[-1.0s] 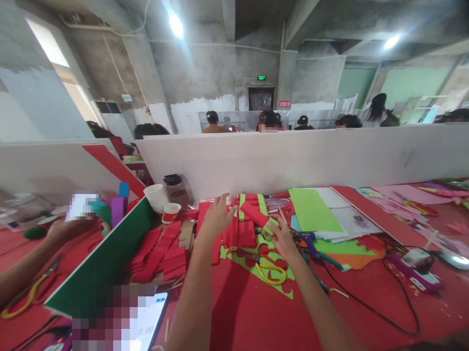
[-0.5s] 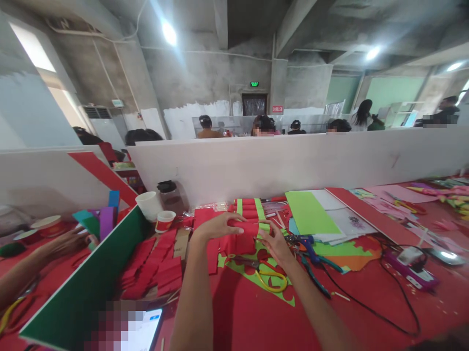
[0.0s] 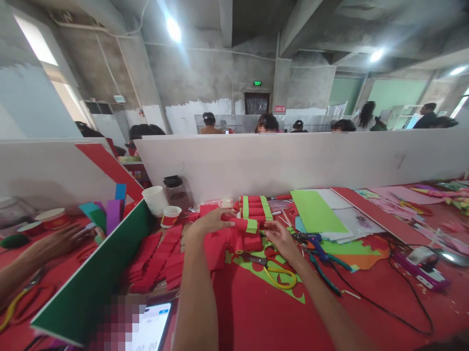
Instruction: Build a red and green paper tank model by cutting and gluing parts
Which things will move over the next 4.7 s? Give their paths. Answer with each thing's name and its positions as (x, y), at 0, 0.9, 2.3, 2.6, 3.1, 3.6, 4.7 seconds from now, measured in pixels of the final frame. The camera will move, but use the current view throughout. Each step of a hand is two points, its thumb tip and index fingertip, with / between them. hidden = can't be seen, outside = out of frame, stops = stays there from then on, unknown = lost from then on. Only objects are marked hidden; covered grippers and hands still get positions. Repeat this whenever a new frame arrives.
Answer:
red paper tube with green band: (243, 224) (243, 228) (243, 225) (244, 226) (243, 225) (244, 223) (237, 208)
blue hot glue gun: (312, 240) (312, 240) (314, 237) (311, 233) (307, 225) (277, 234) (262, 227)
left hand: (234, 224)/(236, 218) (234, 231)/(238, 222) (235, 231)/(236, 220) (235, 231)/(236, 220) (235, 231)/(235, 219) (239, 227)/(237, 217) (233, 213)/(230, 211)
right hand: (266, 233)/(265, 225) (261, 239)/(257, 224) (311, 242)/(319, 242) (312, 237)/(320, 246) (299, 238)/(303, 242) (273, 242)/(276, 247) (259, 230)/(266, 242)

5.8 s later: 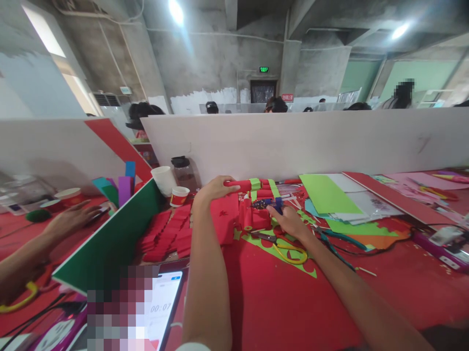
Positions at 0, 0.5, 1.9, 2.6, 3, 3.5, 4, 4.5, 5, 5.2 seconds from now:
red paper tube with green band: (245, 184) (247, 187) (249, 195) (253, 203) stops
blue hot glue gun: (272, 204) (286, 204) (288, 205) (318, 197) (320, 196) (327, 193) (326, 204) (330, 207) (316, 211) (317, 213)
left hand: (240, 188)/(237, 188) (243, 191)/(239, 190) (245, 197)/(242, 190) (247, 203)/(246, 197) (245, 206)/(246, 198) (245, 201)/(244, 199) (246, 203)/(246, 198) (242, 205)/(245, 198) stops
right hand: (269, 208)/(275, 219) (282, 207)/(290, 219) (283, 209)/(294, 221) (310, 215)/(315, 213) (311, 212)/(315, 210) (316, 204)/(323, 211) (320, 217)/(335, 224) (327, 216)/(337, 225) (318, 219)/(328, 228) (317, 219)/(328, 229)

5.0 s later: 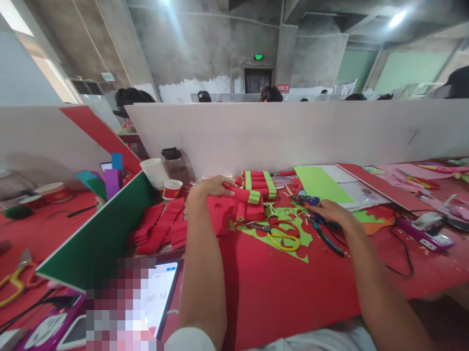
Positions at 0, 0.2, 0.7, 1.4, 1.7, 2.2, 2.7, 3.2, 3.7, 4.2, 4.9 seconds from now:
red paper tube with green band: (245, 195) (244, 196) (244, 195) (243, 195) (243, 196) (244, 196) (246, 192) (253, 185) (254, 183) (258, 173) (258, 178)
red paper roll turret base: (249, 212) (249, 212) (249, 212) (249, 211) (251, 212) (251, 211) (253, 208) (259, 205) (259, 203) (266, 191) (267, 192)
left hand: (235, 196)/(237, 190) (235, 194)/(236, 189) (238, 188)/(235, 184) (238, 189)/(235, 189) (238, 188)/(232, 188) (238, 191)/(231, 190) (239, 183)/(232, 184) (243, 172)/(244, 166) (245, 175)/(245, 168) (244, 168)/(237, 163) (247, 163)/(242, 160)
right hand: (310, 209)/(320, 217) (309, 209)/(319, 218) (303, 200)/(310, 200) (256, 218)/(258, 192) (254, 219)/(257, 193) (254, 220)/(257, 194) (256, 216)/(260, 194) (268, 208)/(268, 187) (268, 208)/(271, 184) (269, 200)/(283, 177) (265, 202)/(279, 179)

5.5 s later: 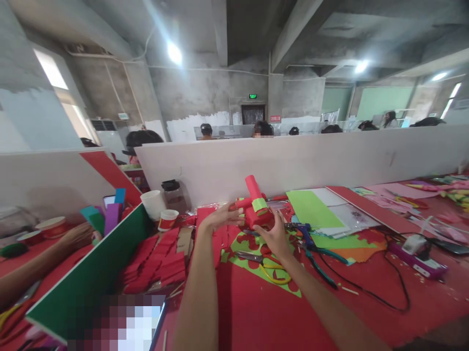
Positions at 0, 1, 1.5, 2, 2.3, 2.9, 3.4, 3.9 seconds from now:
right hand: (256, 226)/(270, 207) (257, 221)/(260, 207) (261, 196)/(262, 191) (258, 198)/(259, 193) (262, 198)/(264, 192) (252, 212)/(250, 197) stops

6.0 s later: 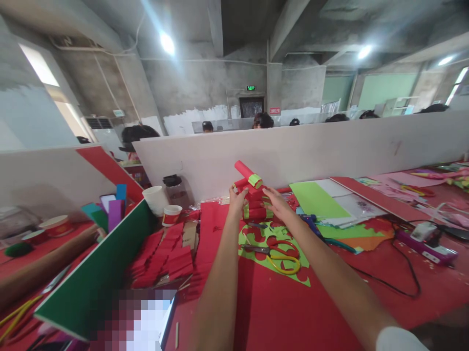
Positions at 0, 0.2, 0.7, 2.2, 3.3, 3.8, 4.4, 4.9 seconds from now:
red paper tube with green band: (248, 175) (248, 173) (251, 176) (256, 183) stops
left hand: (248, 187)/(238, 184) (248, 187)/(238, 187) (236, 190)/(236, 192) (248, 204)/(247, 197) (251, 212)/(247, 199) (252, 209)/(248, 200) (243, 192)/(241, 189) (255, 190)/(253, 192)

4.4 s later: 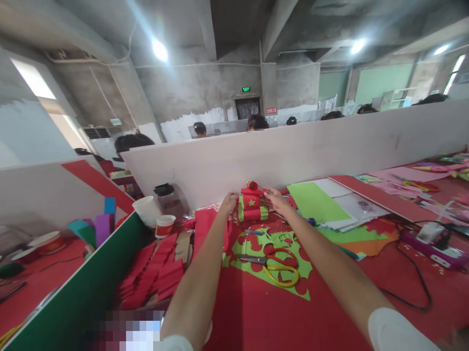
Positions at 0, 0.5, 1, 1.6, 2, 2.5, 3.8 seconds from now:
left hand: (238, 198)/(236, 194) (250, 195)/(249, 197) (250, 197)/(248, 199) (244, 194)/(244, 195) (238, 194)/(239, 192) (238, 200)/(237, 196) (237, 249)/(239, 246)
right hand: (264, 195)/(262, 190) (265, 195)/(264, 190) (268, 194)/(267, 188) (265, 195)/(264, 190) (266, 195)/(266, 190) (266, 195)/(267, 190) (260, 272)/(260, 256)

